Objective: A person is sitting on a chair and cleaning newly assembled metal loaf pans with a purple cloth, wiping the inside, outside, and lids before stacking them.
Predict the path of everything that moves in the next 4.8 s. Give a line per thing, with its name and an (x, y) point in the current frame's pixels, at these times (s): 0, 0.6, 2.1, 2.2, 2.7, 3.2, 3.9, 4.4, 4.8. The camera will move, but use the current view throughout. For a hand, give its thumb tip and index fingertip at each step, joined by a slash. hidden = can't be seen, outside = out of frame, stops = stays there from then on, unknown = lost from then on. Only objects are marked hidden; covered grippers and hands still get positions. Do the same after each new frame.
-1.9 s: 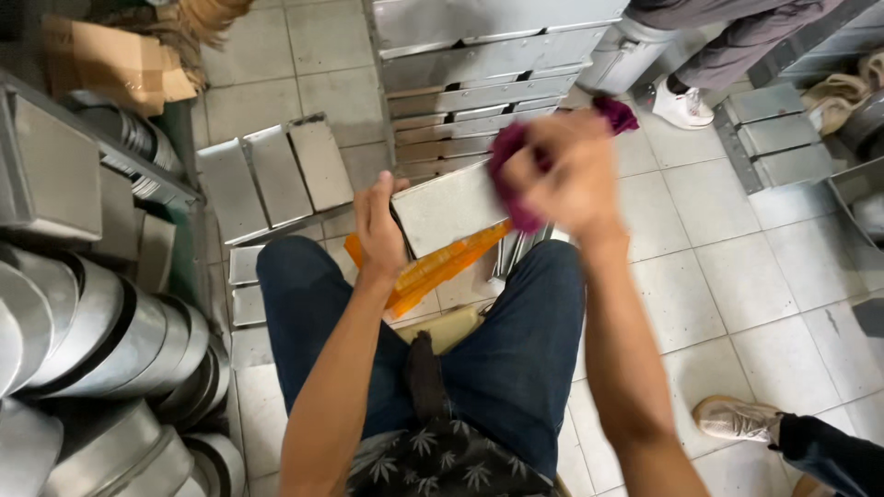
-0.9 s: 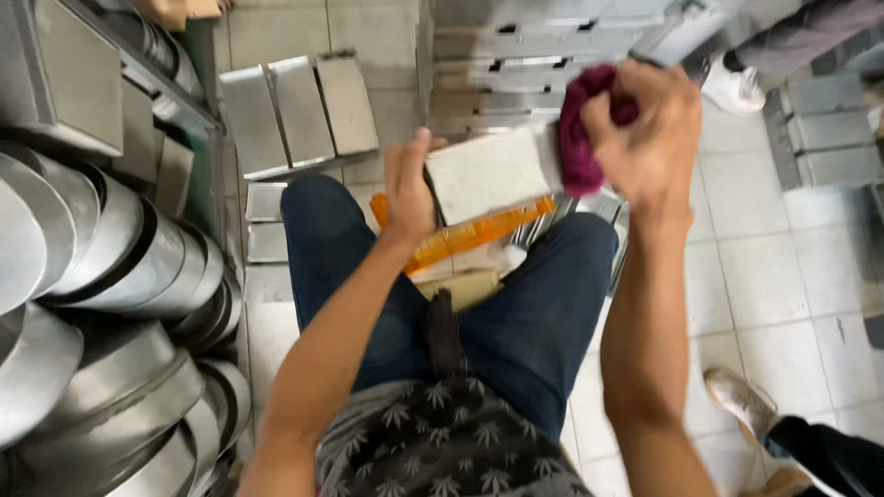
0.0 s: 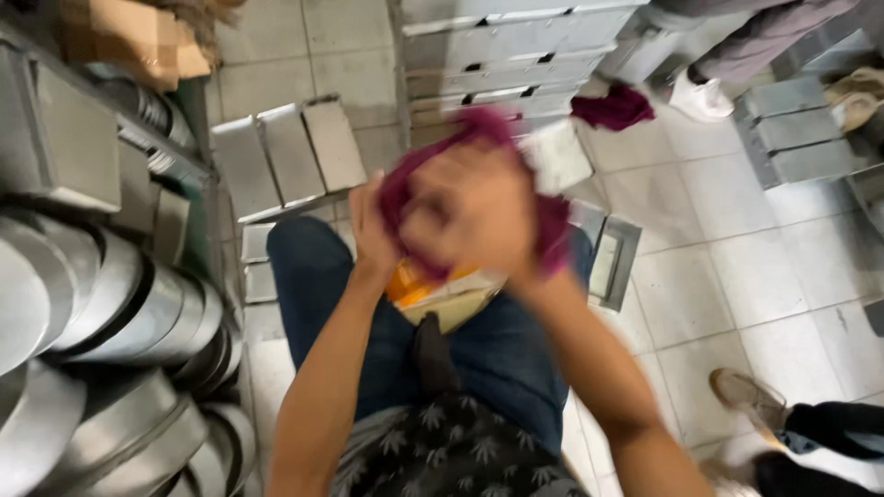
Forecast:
three-compartment metal loaf pan: (497, 186) (475, 187) (444, 180) (446, 188) (457, 184) (492, 198) (494, 193) (480, 200) (489, 194)
purple cloth: (470, 186) (524, 150) (557, 155) (549, 162) (505, 163) (459, 188) (456, 190) (540, 153) (491, 166)
left hand: (377, 193)/(390, 203) (367, 181)/(381, 191) (327, 190)/(347, 198) (338, 198)/(353, 208) (346, 183)/(388, 174) (370, 206)/(380, 205) (387, 215)/(369, 194) (369, 205)/(382, 204) (378, 201)/(391, 202)
right hand: (415, 220)/(429, 222) (493, 166)/(507, 166) (555, 116)/(535, 122) (534, 124)/(525, 144) (450, 147)/(482, 151) (379, 215)/(393, 187) (373, 249)/(386, 224) (533, 161)/(539, 167) (435, 205)/(452, 204)

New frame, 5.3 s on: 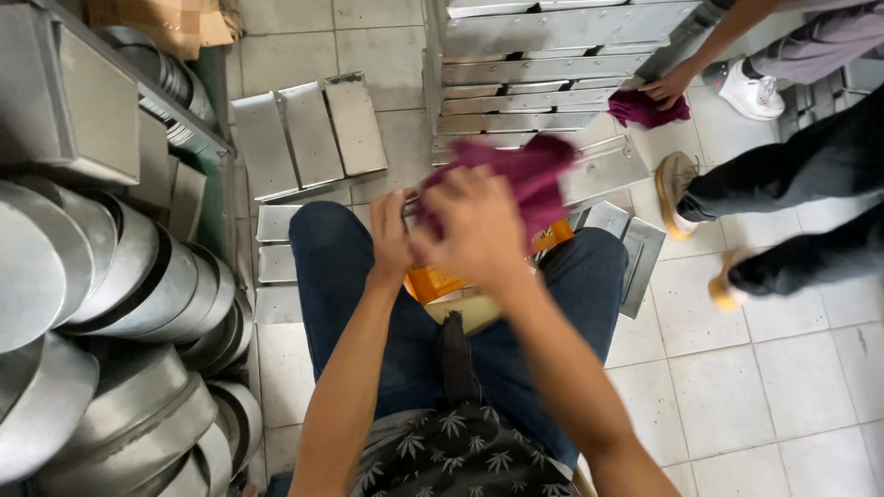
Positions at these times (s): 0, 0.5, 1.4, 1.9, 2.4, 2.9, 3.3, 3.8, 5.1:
purple cloth: (504, 182) (612, 150) (657, 151) (614, 154) (632, 152) (635, 150) (625, 166) (653, 168) (566, 180)
left hand: (418, 212)/(406, 190) (389, 201)/(405, 202) (395, 202)/(406, 198) (419, 214)/(409, 197) (418, 219)/(408, 202) (394, 208)/(411, 202) (392, 209)/(407, 205) (393, 208)/(412, 211) (400, 200)/(416, 200)
right hand: (414, 235)/(433, 223) (616, 144)/(628, 153) (679, 119)/(686, 132) (620, 178)/(608, 154) (639, 164)/(627, 148) (641, 162)/(629, 151) (639, 164)/(622, 152) (662, 156)/(652, 141) (509, 194)/(499, 187)

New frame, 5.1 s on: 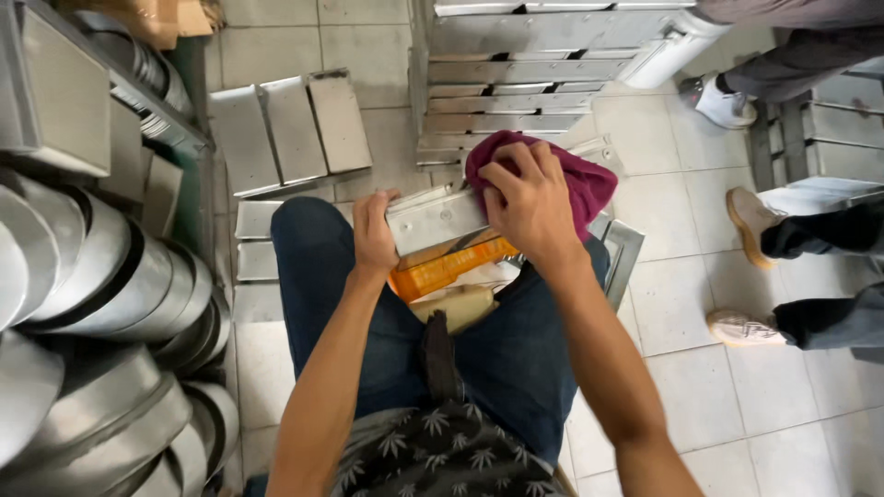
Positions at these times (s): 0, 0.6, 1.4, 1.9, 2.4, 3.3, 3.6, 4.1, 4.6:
three-compartment metal loaf pan: (500, 204) (503, 201) (506, 200) (507, 200) (503, 202) (498, 203) (498, 209) (585, 211) (525, 217)
purple cloth: (550, 179) (576, 173) (534, 191) (510, 200) (533, 189) (683, 207) (628, 197) (677, 174) (584, 188)
left hand: (384, 197)/(401, 197) (386, 202)/(403, 197) (383, 203)/(401, 200) (376, 203)/(402, 195) (385, 198)/(401, 187) (353, 196)/(382, 212) (303, 192)/(335, 235) (401, 192)/(445, 163) (434, 184)/(444, 200)
right hand: (493, 193)/(485, 185) (542, 175)/(530, 175) (494, 193)/(480, 180) (448, 211)/(441, 203) (466, 203)/(463, 194) (710, 174)/(700, 162) (652, 155)/(631, 145) (597, 125)/(613, 171) (440, 250)/(450, 221)

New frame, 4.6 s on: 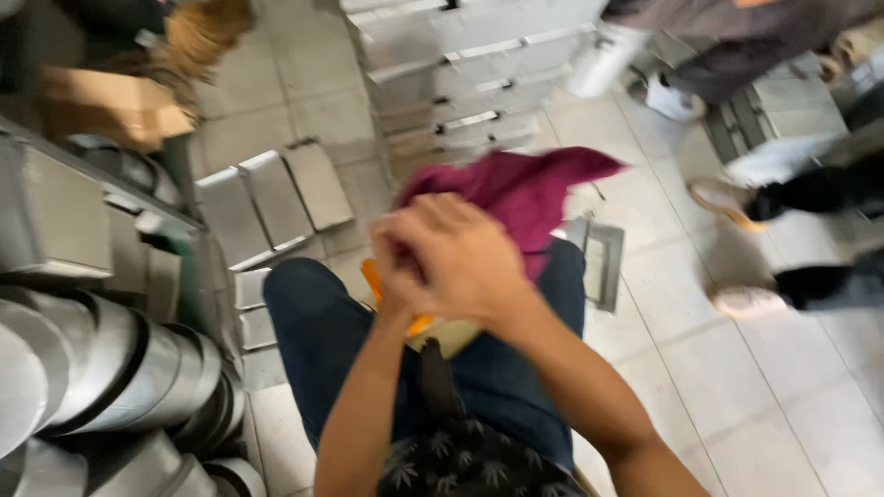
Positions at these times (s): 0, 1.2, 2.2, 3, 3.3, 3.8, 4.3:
three-compartment metal loaf pan: (483, 235) (485, 202) (455, 252) (443, 253) (430, 248) (438, 248) (440, 249)
purple cloth: (504, 200) (647, 205) (485, 222) (452, 243) (441, 203) (449, 208) (447, 212)
left hand: (395, 222)/(409, 234) (374, 204)/(385, 232) (358, 311)/(361, 304) (373, 251)/(358, 248) (358, 250)/(347, 247) (363, 248)/(350, 245) (370, 248)/(357, 245)
right hand: (394, 278)/(397, 251) (756, 204)/(739, 161) (506, 208)/(495, 194) (424, 277)/(419, 269) (418, 222)/(420, 204) (419, 222)/(426, 214) (419, 267)/(414, 255)

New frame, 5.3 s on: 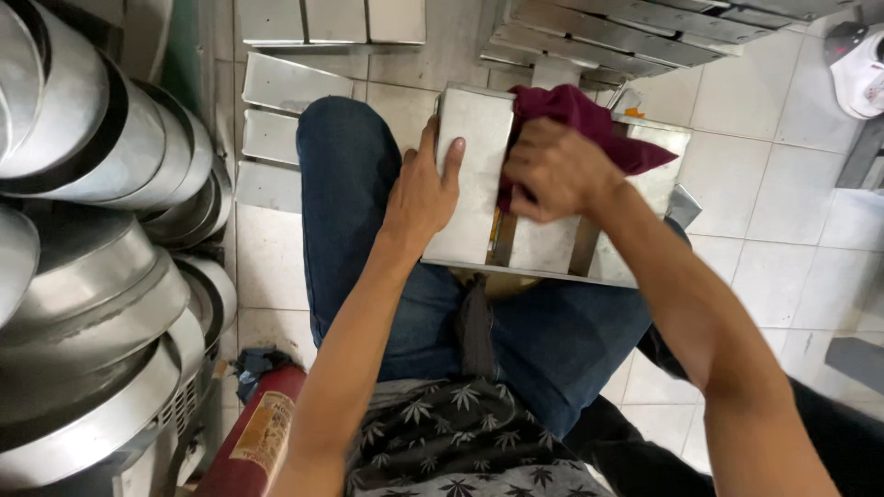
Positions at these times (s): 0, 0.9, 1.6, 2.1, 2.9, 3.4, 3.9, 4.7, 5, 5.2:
three-compartment metal loaf pan: (550, 186) (556, 185) (562, 190) (560, 186) (563, 191) (550, 186) (553, 178) (548, 204) (539, 213) (555, 180)
purple cloth: (573, 131) (653, 144) (643, 197) (676, 228) (517, 174) (536, 216) (644, 177) (603, 217) (607, 194) (611, 177)
left hand: (461, 148)/(437, 128) (469, 145)/(442, 116) (473, 137)/(450, 119) (458, 137)/(444, 120) (456, 151)/(463, 131) (450, 141)/(439, 122) (450, 140)/(445, 115) (453, 148)/(452, 117) (452, 142)/(452, 122) (452, 135)/(438, 108)
right hand: (506, 205)/(527, 188) (612, 199)/(609, 153) (586, 274)/(595, 265) (619, 229)/(606, 217) (459, 220)/(470, 164) (512, 272)/(534, 250) (662, 182)/(674, 138) (600, 196)/(640, 158) unknown

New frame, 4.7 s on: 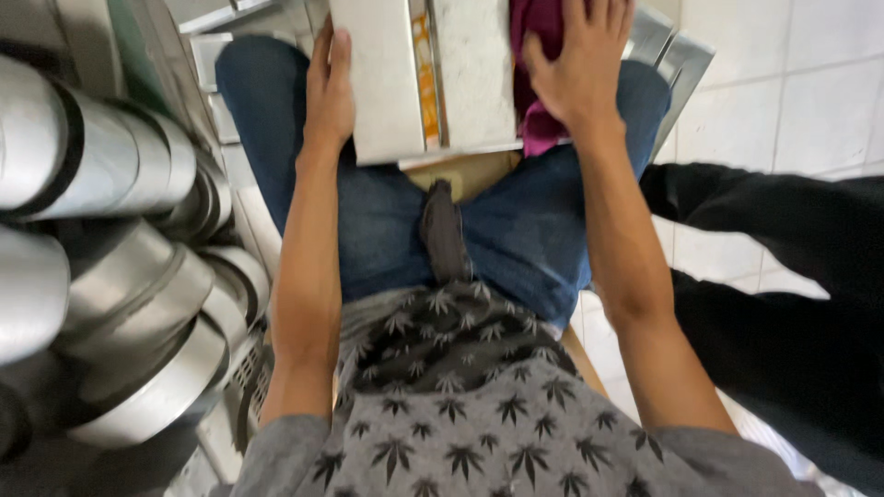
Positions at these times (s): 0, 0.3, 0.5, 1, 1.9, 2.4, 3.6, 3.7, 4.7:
three-compartment metal loaf pan: (472, 72) (469, 86) (477, 43) (473, 42) (473, 36) (471, 38) (563, 40) (524, 52) outside
purple cloth: (541, 69) (530, 38) (522, 13) outside (573, 16) (555, 27) (730, 39) (672, 53) outside
left hand: (342, 35)/(342, 5) (342, 30)/(347, 13) (340, 23)/(335, 5) (338, 32)/(335, 9) (338, 32)/(333, 11) (342, 33)/(337, 14) (449, 30)/outside (510, 51)/outside (494, 153)/(460, 147)

